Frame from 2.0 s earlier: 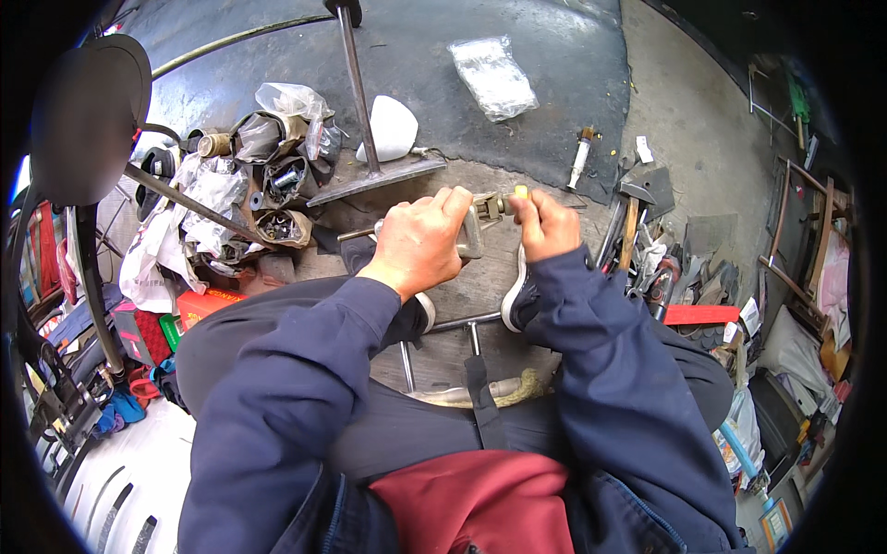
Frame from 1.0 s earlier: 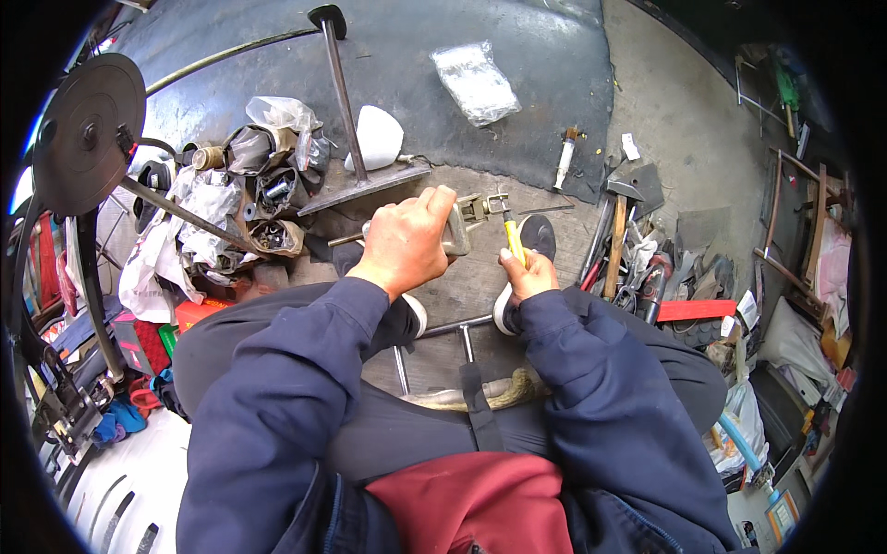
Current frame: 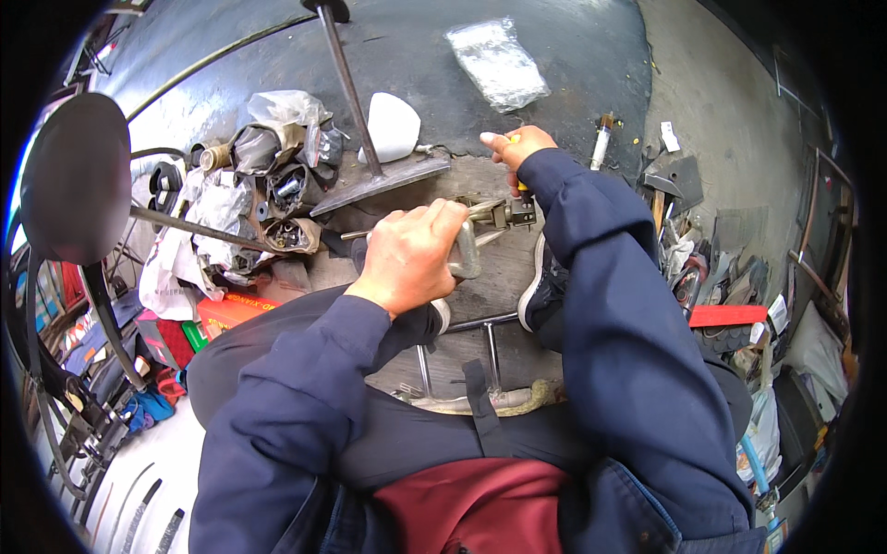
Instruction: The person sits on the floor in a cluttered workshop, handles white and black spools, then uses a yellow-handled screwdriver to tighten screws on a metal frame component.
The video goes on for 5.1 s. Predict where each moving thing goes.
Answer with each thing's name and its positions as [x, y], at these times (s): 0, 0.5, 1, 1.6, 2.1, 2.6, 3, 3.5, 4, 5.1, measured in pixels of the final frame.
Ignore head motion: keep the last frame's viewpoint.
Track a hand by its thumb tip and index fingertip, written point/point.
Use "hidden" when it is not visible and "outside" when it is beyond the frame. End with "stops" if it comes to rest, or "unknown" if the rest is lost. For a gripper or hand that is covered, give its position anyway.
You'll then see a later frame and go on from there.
metal scissor jack: [468, 233] [462, 232] [474, 235] [469, 230] [479, 237] [484, 239] [495, 238] [488, 234] [487, 235] [467, 231]
yellow-handled screwdriver: [516, 155] hidden hidden [510, 251] [526, 262] [536, 257] [538, 244] [532, 245] [530, 248] [567, 254]
left hand: [468, 252]/[459, 214] [454, 274]/[455, 238] [461, 282]/[464, 256] [461, 272]/[468, 241] [451, 252]/[470, 228] [455, 252]/[476, 223] [464, 246]/[485, 219] [460, 249]/[478, 215] [468, 276]/[491, 237] [506, 282]/[517, 262]
right hand: [483, 135]/[499, 161] [482, 207]/[484, 230] [485, 211]/[480, 234] [521, 205]/[495, 234] [541, 233]/[504, 270] [526, 254]/[513, 256] [523, 250]/[515, 254] [515, 250]/[515, 247] [515, 248]/[518, 242] [561, 254]/[560, 242]

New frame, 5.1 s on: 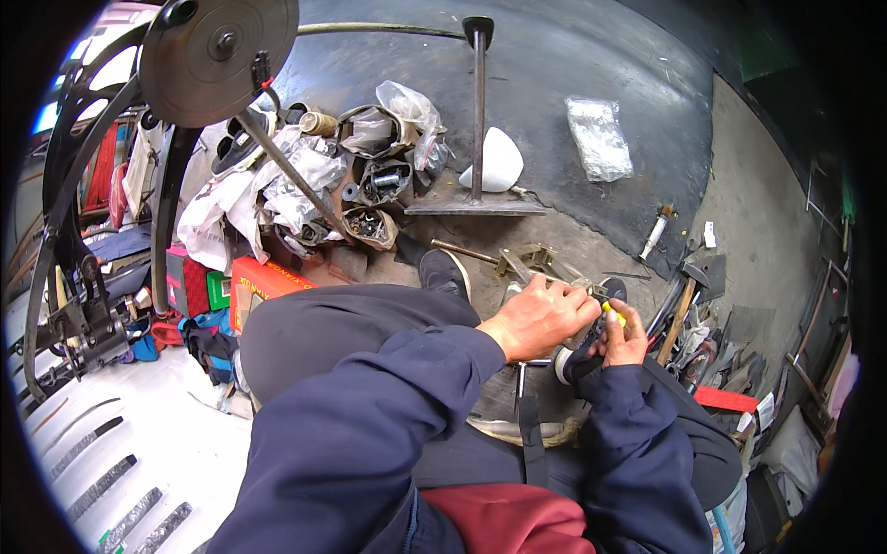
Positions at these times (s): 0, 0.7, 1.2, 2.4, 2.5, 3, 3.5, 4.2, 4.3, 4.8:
metal scissor jack: [547, 270] [535, 268] [568, 277] [568, 274] [570, 274] [567, 276] [573, 276] [579, 282] [581, 282] [572, 274]
yellow-handled screwdriver: [614, 313] [596, 287] [587, 312] [572, 306] [581, 298] [603, 254] [569, 296] [609, 270] [611, 257] [610, 258]
left hand: [568, 322]/[583, 306] [569, 324]/[574, 316] [558, 296]/[579, 277] [537, 282]/[562, 264] [541, 278]/[564, 261] [539, 299]/[563, 286] [544, 281]/[569, 265] [555, 283]/[577, 265] [553, 289]/[580, 272] [541, 298]/[570, 281]
right hand: [610, 312]/[610, 302] [588, 263]/[583, 277] [605, 292]/[572, 306] [586, 291]/[557, 308] [580, 303]/[563, 311] [605, 226]/[608, 225] [583, 276]/[551, 292] [611, 246]/[619, 269] [611, 221]/[624, 243] [564, 254]/[555, 279]

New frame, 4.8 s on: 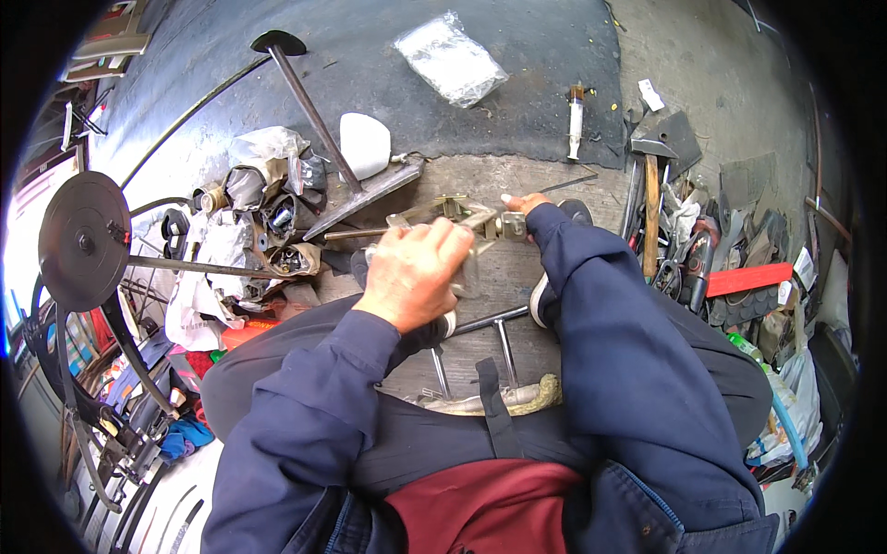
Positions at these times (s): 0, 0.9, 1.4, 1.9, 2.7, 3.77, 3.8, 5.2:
metal scissor jack: [464, 229] [474, 234] [459, 228] [449, 219] [449, 222] [459, 202] [462, 204] [469, 223]
yellow-handled screwdriver: [512, 204] [517, 212] [517, 232] [517, 255] hidden [554, 252] [555, 255] [531, 239]
left hand: [444, 268]/[460, 240] [451, 253]/[461, 225] [437, 253]/[450, 226] [456, 233]/[433, 199] [469, 259]/[478, 236] [458, 221]/[431, 179] [461, 225]/[438, 185] [471, 242]/[453, 203]
right hand: [499, 188]/[503, 217] [502, 164]/[525, 174] [513, 192]/[503, 213] [503, 230]/[511, 249] [528, 195]/[522, 215] [484, 220]/[509, 230] [485, 225]/[510, 233] [516, 247]/[521, 229]

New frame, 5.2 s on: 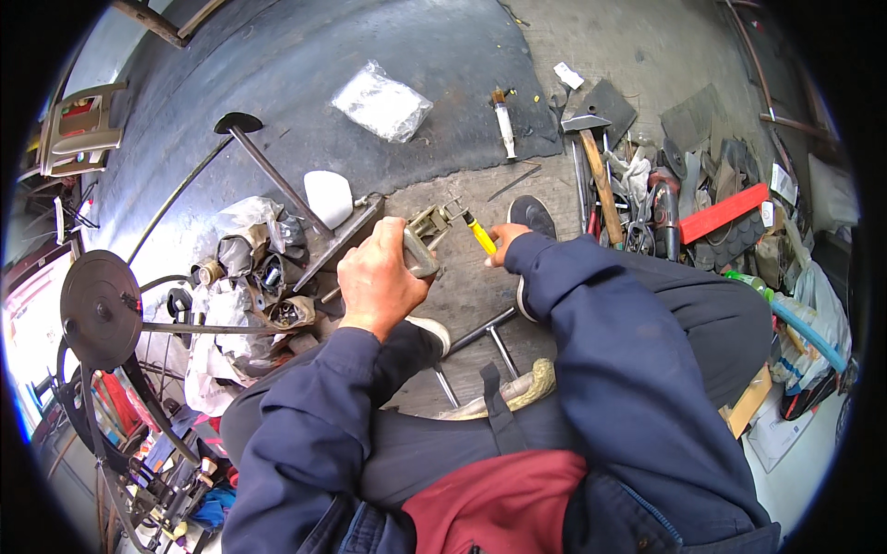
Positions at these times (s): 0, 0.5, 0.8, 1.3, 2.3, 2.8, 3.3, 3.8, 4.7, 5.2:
metal scissor jack: [423, 238] [427, 234] [424, 234] [421, 232] [410, 232] [415, 233] [415, 231] [403, 247] stops
white grease syringe: [504, 125] [504, 125] [503, 120] [510, 119] [460, 221] [457, 219] [438, 227] [431, 236] stops
left hand: [430, 255]/[403, 225] [434, 260]/[411, 233] [434, 262]/[410, 233] [428, 250]/[400, 221] [423, 248]/[388, 217] [420, 248]/[394, 221] [409, 255]/[396, 226] [419, 266]/[387, 238] stops
right hand: [487, 256]/[489, 238] [518, 144]/[527, 136] [503, 148]/[511, 128] [515, 116]/[504, 110] [508, 196]/[487, 211] [522, 187]/[493, 212] [490, 216]/[477, 231] [465, 255]/[462, 258] stops

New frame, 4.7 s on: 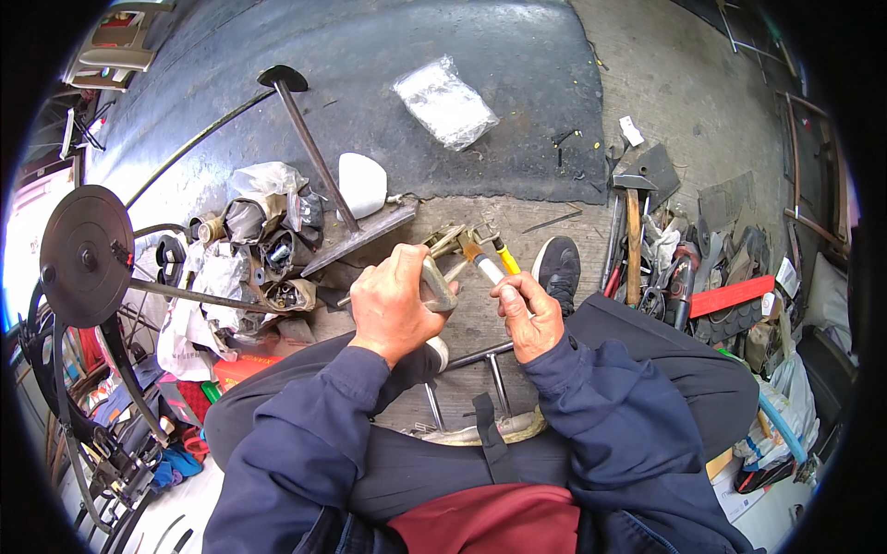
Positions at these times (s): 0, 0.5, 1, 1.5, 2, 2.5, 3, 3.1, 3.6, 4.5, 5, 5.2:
white grease syringe: [489, 269] [489, 268] [490, 269] [496, 266] [574, 192] [559, 174] [545, 233] [530, 265] stops
left hand: [451, 287]/[426, 252] [452, 287]/[427, 252] [453, 286]/[427, 252] [451, 284]/[426, 249] [451, 282]/[429, 248] [450, 279]/[425, 245] [458, 272]/[434, 240] [460, 275]/[437, 243] [453, 293]/[450, 259] [456, 300]/[457, 265] stops
right hand: [502, 288]/[494, 292] [503, 286]/[496, 291] [502, 285]/[496, 292] [515, 284]/[504, 290] [560, 222]/[551, 209] [551, 201]/[552, 195] [602, 236]/[559, 241] [588, 255]/[543, 264] [585, 260]/[545, 277] [587, 260]/[553, 276] stops

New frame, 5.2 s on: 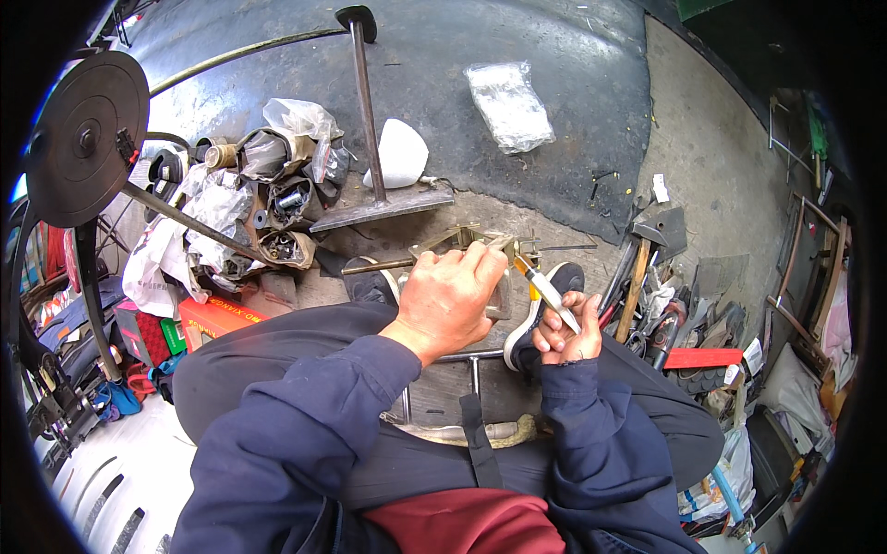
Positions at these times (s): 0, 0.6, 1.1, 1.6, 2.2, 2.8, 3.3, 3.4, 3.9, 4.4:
white grease syringe: [546, 288] [545, 288] [545, 289] [545, 290] [545, 290] [618, 238] [599, 201] [591, 198] [582, 195] [580, 202]
right hand: [602, 293]/[569, 300] [601, 293]/[569, 300] [601, 294]/[569, 301] [602, 294]/[569, 302] [602, 293]/[570, 301] [614, 255]/[600, 246] [579, 220]/[578, 212] [573, 216]/[573, 209] [562, 219]/[561, 209] [576, 248]/[578, 236]

